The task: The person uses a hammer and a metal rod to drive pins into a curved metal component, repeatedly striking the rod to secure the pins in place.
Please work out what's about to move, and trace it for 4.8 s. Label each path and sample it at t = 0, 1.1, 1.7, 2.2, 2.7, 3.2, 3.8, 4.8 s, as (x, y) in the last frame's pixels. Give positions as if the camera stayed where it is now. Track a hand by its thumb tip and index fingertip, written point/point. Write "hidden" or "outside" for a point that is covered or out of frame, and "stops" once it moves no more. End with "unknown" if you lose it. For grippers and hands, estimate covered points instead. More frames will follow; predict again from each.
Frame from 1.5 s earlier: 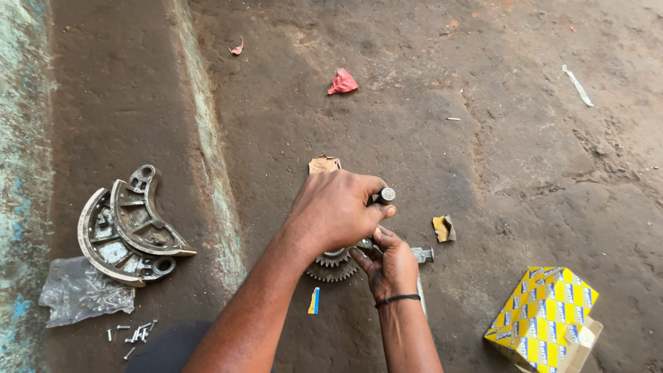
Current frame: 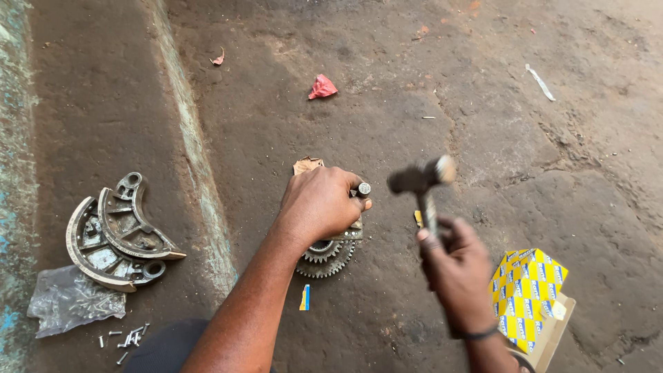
metal hammer: (429, 220) (405, 220) (406, 204) (416, 195) (385, 200) (409, 213) (409, 196) (407, 218)
right hand: (421, 232)/(424, 222) (410, 245)/(416, 201) (421, 235)/(423, 190) (427, 231)/(435, 176) (403, 224)/(408, 172) (426, 249)/(430, 205) (425, 235)/(434, 187) (424, 248)/(426, 209)

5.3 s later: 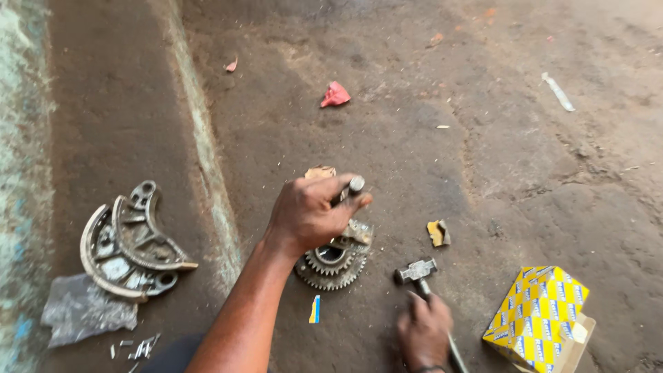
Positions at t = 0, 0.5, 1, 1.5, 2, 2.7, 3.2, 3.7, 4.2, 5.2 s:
metal hammer: (428, 298) (360, 256) stops
metal punch rod: (351, 191) (291, 140) (247, 139) (267, 155) (249, 148) (254, 152) (287, 158) (366, 187) (376, 194) (369, 205)
curved metal brake shoe: (350, 235) (325, 195) (298, 189) (302, 204) (311, 205) (314, 211) (325, 218) (356, 240) (362, 246) (363, 234)
left hand: (366, 195)/(357, 184) (282, 128)/(290, 135) (250, 124)/(252, 121) (276, 152)/(272, 137) (253, 142)/(251, 130) (256, 143)/(256, 131) (306, 159)/(300, 144) (380, 195)/(373, 180) (388, 203)/(379, 196) (380, 217)/(372, 207)
right hand: (407, 303)/(409, 284) (311, 289)/(312, 281) (351, 196)/(349, 197) (323, 216)/(320, 208) (365, 207)/(363, 202) (364, 214)/(358, 205) (383, 216)/(368, 219) (380, 230)/(369, 232) (382, 233)/(374, 235) (403, 250)/(411, 249)

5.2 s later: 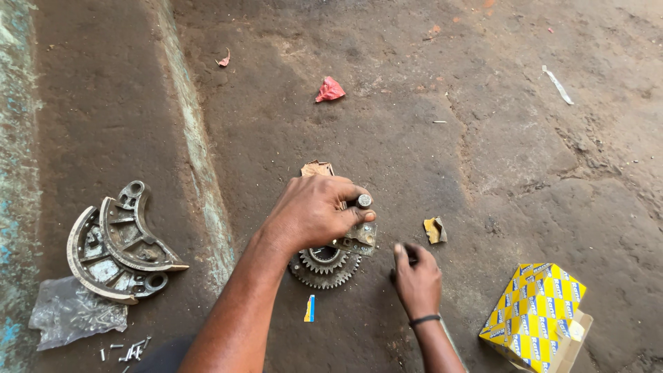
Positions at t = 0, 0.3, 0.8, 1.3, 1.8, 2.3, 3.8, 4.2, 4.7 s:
metal hammer: (435, 311) (424, 294) (427, 274) (428, 227) (430, 218) (587, 195) (423, 285) (416, 283) (416, 283)
metal punch rod: (362, 204) (365, 208) (369, 209) (372, 207) (371, 207) (374, 210) (342, 198) (317, 173) (285, 157)
curved metal brake shoe: (355, 233) (357, 236) (359, 239) (359, 240) (360, 239) (361, 241) (351, 231) (336, 218) (308, 203)
left hand: (373, 217)/(365, 206) (375, 222)/(369, 206) (374, 221)/(373, 205) (377, 226)/(377, 208) (377, 225)/(375, 208) (378, 223)/(379, 206) (356, 207)/(350, 186) (321, 171)/(313, 155) (289, 151)/(276, 136)
right hand: (398, 248)/(407, 247) (401, 276)/(419, 267) (417, 265)/(423, 273) (413, 234)/(422, 203) (443, 236)/(433, 201) (503, 233)/(522, 194) (422, 288)/(427, 272) (383, 243)/(381, 233) (353, 231)/(360, 217)

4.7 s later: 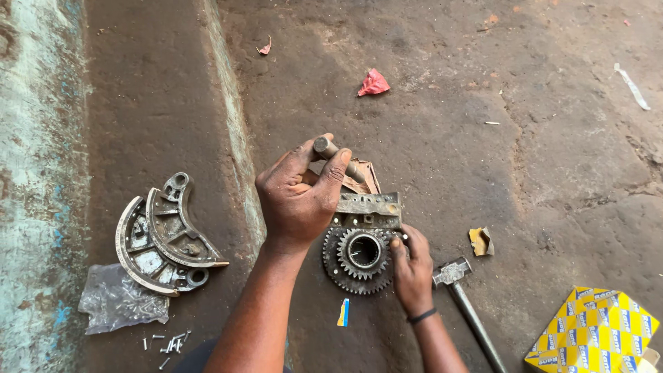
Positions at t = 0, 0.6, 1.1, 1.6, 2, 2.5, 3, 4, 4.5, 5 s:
metal punch rod: (339, 159) (317, 146) (335, 152) (322, 148) (325, 147) (332, 150) (325, 148) (347, 156) (338, 169) (313, 171)
curved metal brake shoe: (359, 209) (345, 197) (355, 210) (340, 205) (343, 207) (347, 207) (340, 210) (354, 220) (366, 233) (359, 238)
round steel gear: (362, 256) (372, 293) (405, 296) (405, 295) (405, 295) (407, 287) (365, 234) stops
brown cardboard scrap: (360, 177) (360, 177) (360, 177) (360, 177) (360, 177) (360, 177) (346, 181) (341, 174) stops
left hand: (343, 153)/(330, 136) (318, 136)/(306, 124) (338, 141)/(325, 132) (324, 135)/(315, 127) (328, 133)/(319, 129) (333, 136)/(325, 131) (331, 136)/(330, 143) (353, 141)/(349, 150) (322, 156)/(321, 137) (289, 143)/(300, 130)
right hand: (394, 236)/(401, 221) (361, 294)/(368, 312) (429, 299)/(442, 315) (359, 248)/(358, 234) (410, 255)/(404, 231) (479, 270)/(453, 279) (353, 173)/(349, 182) (359, 281)/(366, 273) (398, 260)/(400, 251) (402, 252)/(390, 233)

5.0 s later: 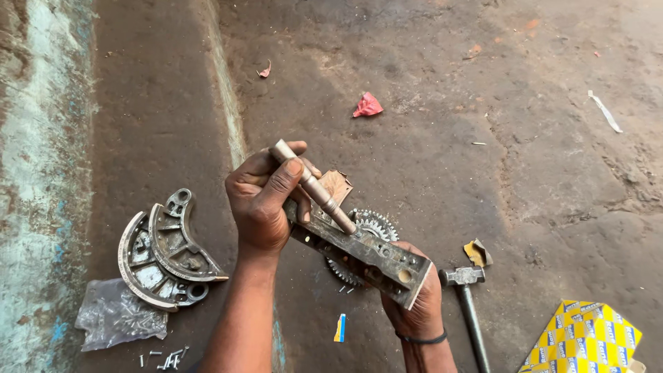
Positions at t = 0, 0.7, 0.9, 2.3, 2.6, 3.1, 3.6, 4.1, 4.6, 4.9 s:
metal punch rod: (315, 188) (326, 188) (323, 187) (332, 190) (343, 190) (385, 214) (374, 241) (374, 226) (374, 225) (385, 208)
curved metal brake shoe: (357, 252) (368, 256) (363, 253) (363, 246) (367, 245) (386, 262) (374, 283) (364, 276) (363, 276) (364, 271)
left hand: (293, 161)/(302, 150) (308, 160)/(318, 152) (305, 159)/(315, 150) (331, 173)/(331, 155) (351, 181)/(347, 165) (394, 212)/(390, 193) (382, 236)/(383, 223) (382, 219)/(378, 207) (383, 216)/(379, 206) (388, 203)/(385, 191)
right hand: (398, 266)/(386, 248) (408, 267)/(397, 249) (407, 263)/(400, 247) (395, 249)/(390, 245) (432, 243)/(402, 240) (418, 264)/(396, 252) (402, 292)/(386, 283) (391, 290)/(377, 280) (386, 287)/(370, 275) (379, 282)/(369, 283)

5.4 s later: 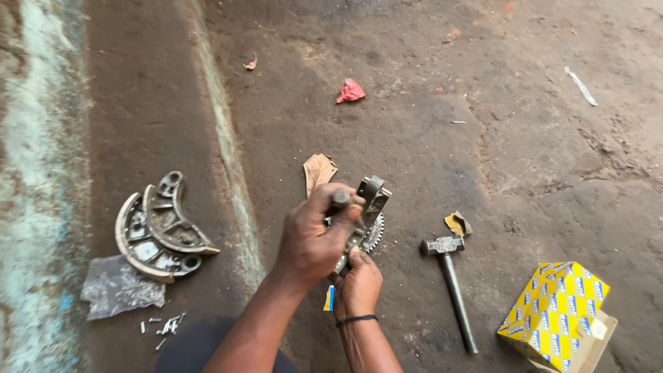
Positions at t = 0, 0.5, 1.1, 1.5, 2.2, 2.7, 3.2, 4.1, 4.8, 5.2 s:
metal hammer: (452, 282) (452, 282) (452, 282) (448, 273) (454, 232) (421, 230) (426, 236) (493, 220) (475, 221) (429, 246)
metal punch rod: (343, 205) (353, 223) (353, 213) (352, 215) (355, 215) (361, 212) (363, 216) (361, 217) (361, 214) (344, 199)
curved metal brake shoe: (365, 216) (364, 207) (372, 210) (370, 209) (374, 209) (379, 209) (380, 215) (379, 213) (380, 213) (369, 206)
left hand: (357, 206)/(351, 196) (363, 234)/(353, 207) (358, 227)/(355, 211) (359, 232)/(354, 220) (361, 231)/(358, 216) (365, 232)/(360, 220) (364, 233)/(362, 220) (363, 233)/(363, 218) (361, 237)/(360, 223) (357, 220)/(353, 215)
right hand: (356, 247)/(347, 242) (350, 240)/(343, 233) (355, 238)/(346, 237) (435, 268)/(452, 258) (443, 231)/(437, 219) (411, 249)/(412, 199) (420, 240)/(413, 212) (481, 244)/(491, 167) (454, 246)/(466, 185) (418, 246)/(431, 217)

